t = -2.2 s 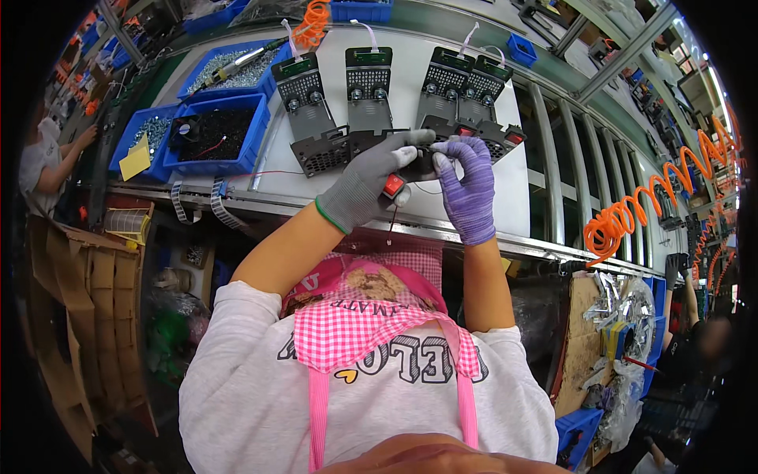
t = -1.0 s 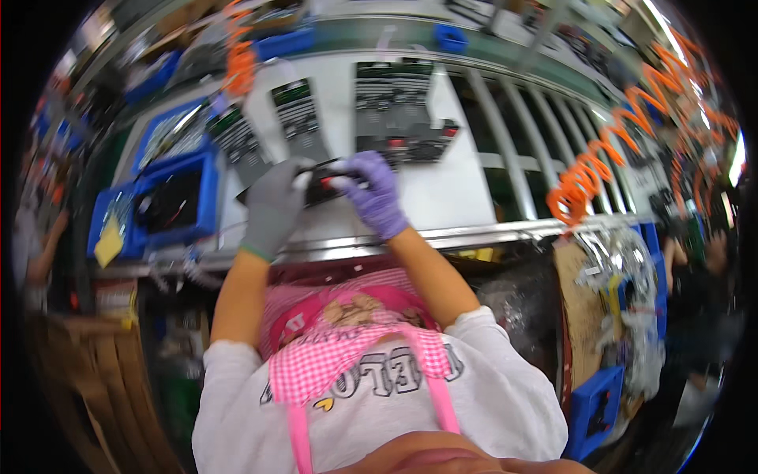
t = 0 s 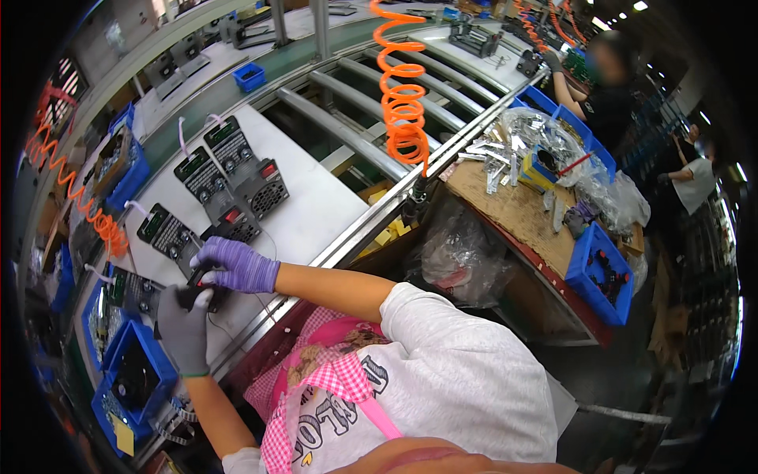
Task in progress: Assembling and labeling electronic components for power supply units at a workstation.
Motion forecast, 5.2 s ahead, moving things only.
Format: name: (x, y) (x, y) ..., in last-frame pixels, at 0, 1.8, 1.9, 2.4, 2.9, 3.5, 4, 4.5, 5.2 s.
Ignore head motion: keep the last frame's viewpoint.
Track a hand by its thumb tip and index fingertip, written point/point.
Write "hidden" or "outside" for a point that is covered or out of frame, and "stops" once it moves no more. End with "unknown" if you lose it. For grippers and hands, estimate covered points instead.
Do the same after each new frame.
grey metal chassis with circuit board: (181, 251) (176, 242) (176, 242) (176, 242) (176, 242) (186, 208) (198, 203) stops
grey metal chassis with circuit board: (140, 296) (162, 297) (162, 297) (175, 290) (175, 284) (177, 242) stops
red rocker switch with wires: (204, 282) (190, 261) stops
red rocker switch with wires: hidden (206, 287) (204, 286) (209, 284) (211, 289) (191, 248) (184, 252) (184, 252) hidden
white plastic carrier board: (237, 231) (237, 231) (237, 231) (237, 231) (237, 231) (237, 231) (237, 231) (243, 238) (335, 157)
left hand: (201, 286)/(189, 288) (177, 305)/(173, 300) (180, 308)/(178, 302) (192, 313)/(189, 305) (196, 311)/(180, 303) (190, 265)/(159, 262) (208, 309)/(201, 308) (206, 305)/(189, 291) (283, 238)/(273, 218)
right hand: (205, 274)/(201, 260) (203, 290)/(192, 275) (201, 291)/(190, 275) (202, 288)/(196, 279) (207, 291)/(195, 274) (199, 239)/(193, 221) (248, 280)/(255, 271) (267, 240)/(268, 235) (312, 236)/(317, 206)

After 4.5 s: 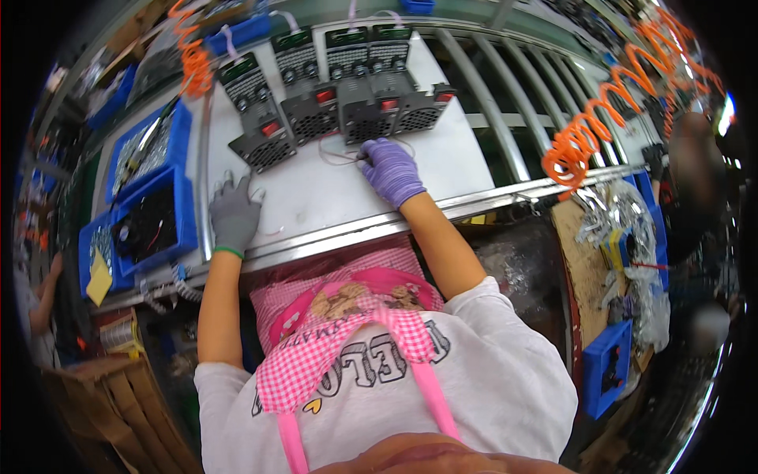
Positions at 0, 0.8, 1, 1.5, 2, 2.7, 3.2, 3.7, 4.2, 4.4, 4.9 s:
white plastic carrier board: (338, 145) (504, 130) (518, 123) (576, 112) stops
white plastic carrier board: hidden hidden hidden (514, 440) hidden hidden hidden outside (419, 462) (412, 466) outside
left hand: (260, 192)/(248, 170) (384, 167)/(382, 143) (374, 200)/(373, 175) (363, 205)/(363, 184) (322, 222)/(317, 200) (166, 172)/(159, 147) (121, 256)/(123, 258) (345, 439)/(340, 442) (374, 405)/(370, 412) (364, 408)/(368, 412) (273, 455)/(277, 452)
right hand: (363, 160)/(366, 155) (412, 180)/(429, 155) (449, 163)/(461, 144) (415, 179)/(425, 163) (422, 177)/(427, 165) (283, 196)/(274, 182) (254, 177)/(251, 172) (255, 144)/(255, 139) (221, 159)/(217, 158) (195, 230)/(183, 232) (320, 451)/(307, 440)

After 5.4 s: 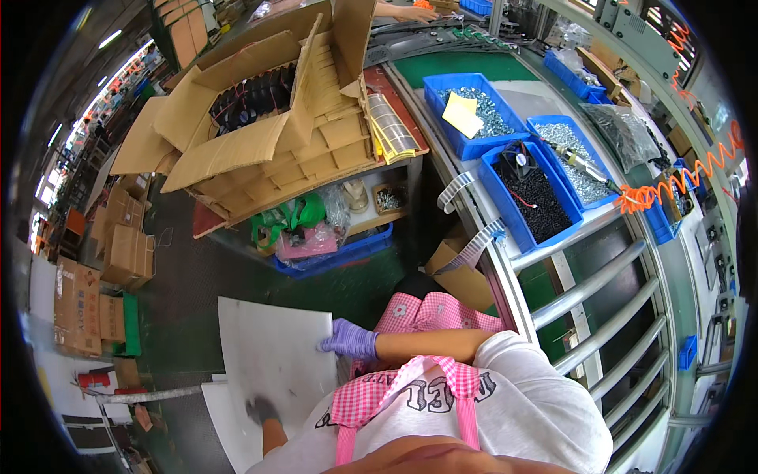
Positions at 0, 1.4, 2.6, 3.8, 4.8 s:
white plastic carrier board: (278, 367) (575, 292) (596, 324) (602, 309) (608, 343)
left hand: (252, 375)/(256, 368) (313, 190)/(349, 170) (552, 345)/(572, 324) (569, 326)/(579, 313) (423, 54)/(416, 46)
right hand: (317, 348)/(315, 345) (617, 428)/(626, 402) (561, 416)/(581, 394) (593, 294)/(596, 285) (607, 263)/(610, 263)

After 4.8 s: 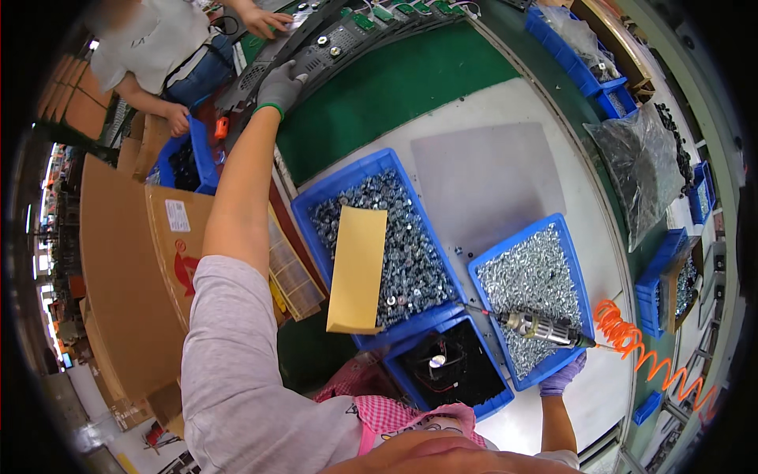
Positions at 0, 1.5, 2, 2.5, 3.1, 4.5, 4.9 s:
long grey vented metal panel: (302, 53) (370, 71) hidden hidden (553, 452) (511, 445) (516, 452)
long grey vented metal panel: hidden hidden hidden hidden hidden (537, 387) (530, 402)
left hand: (306, 74)/(294, 59) (371, 85)/(357, 62) unknown
right hand: (571, 343)/(578, 335) (551, 349)/(567, 334) (552, 336)/(561, 324) (513, 399)/(516, 392) (531, 437)/(534, 432) (525, 437)/(541, 428) (539, 431)/(566, 429)

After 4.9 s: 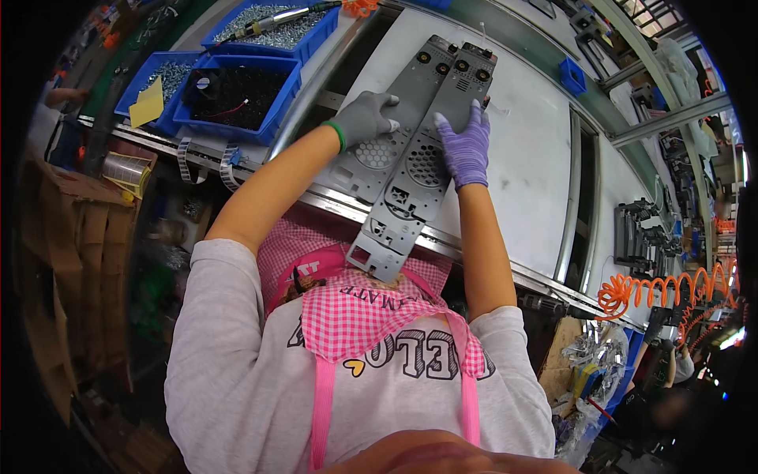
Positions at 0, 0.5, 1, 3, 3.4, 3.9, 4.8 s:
long grey vented metal panel: (432, 145) (471, 132) (520, 176) (520, 176) (526, 175) (494, 162) (500, 158)
long grey vented metal panel: hidden (437, 164) (441, 165) (470, 156) (457, 141) stops
long grey vented metal panel: (397, 113) (412, 120) (410, 120) (428, 129) (421, 126) (413, 118) (413, 118)
left hand: (397, 123)/(395, 101) (409, 139)/(412, 115) (408, 139)/(410, 116) (416, 219)/(431, 183) (406, 210)/(419, 173) (379, 147)/(379, 111) unknown
right hand: (435, 116)/(476, 104) (459, 126)/(489, 97) (448, 162)/(479, 130) (450, 147)/(474, 118) (478, 138)/(494, 114) (485, 166)/(502, 154) (466, 188)/(489, 170)

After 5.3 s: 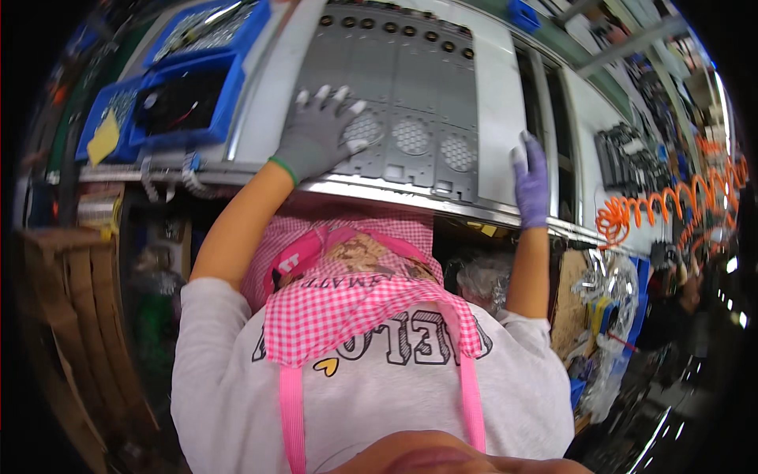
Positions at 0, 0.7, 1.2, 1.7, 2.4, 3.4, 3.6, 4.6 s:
yellow-backed sheet of silver labels: (103, 139) (103, 139) (108, 141) (346, 102) (359, 97) (361, 198) (380, 197) (362, 203)
left hand: (359, 140)/(361, 98) (207, 132)/(200, 114) (101, 147)/(98, 152) (336, 169)/(344, 147) (341, 159)/(312, 114) (342, 152)/(345, 150) (356, 147)/(359, 153) (354, 149)/(353, 162)
right hand: (514, 149)/(524, 130) (573, 139)/(569, 125) (462, 132)/(463, 116) (318, 167)/(314, 143) (376, 160)/(403, 117) (377, 160)/(377, 138) (389, 155)/(390, 136) (379, 159)/(373, 156)

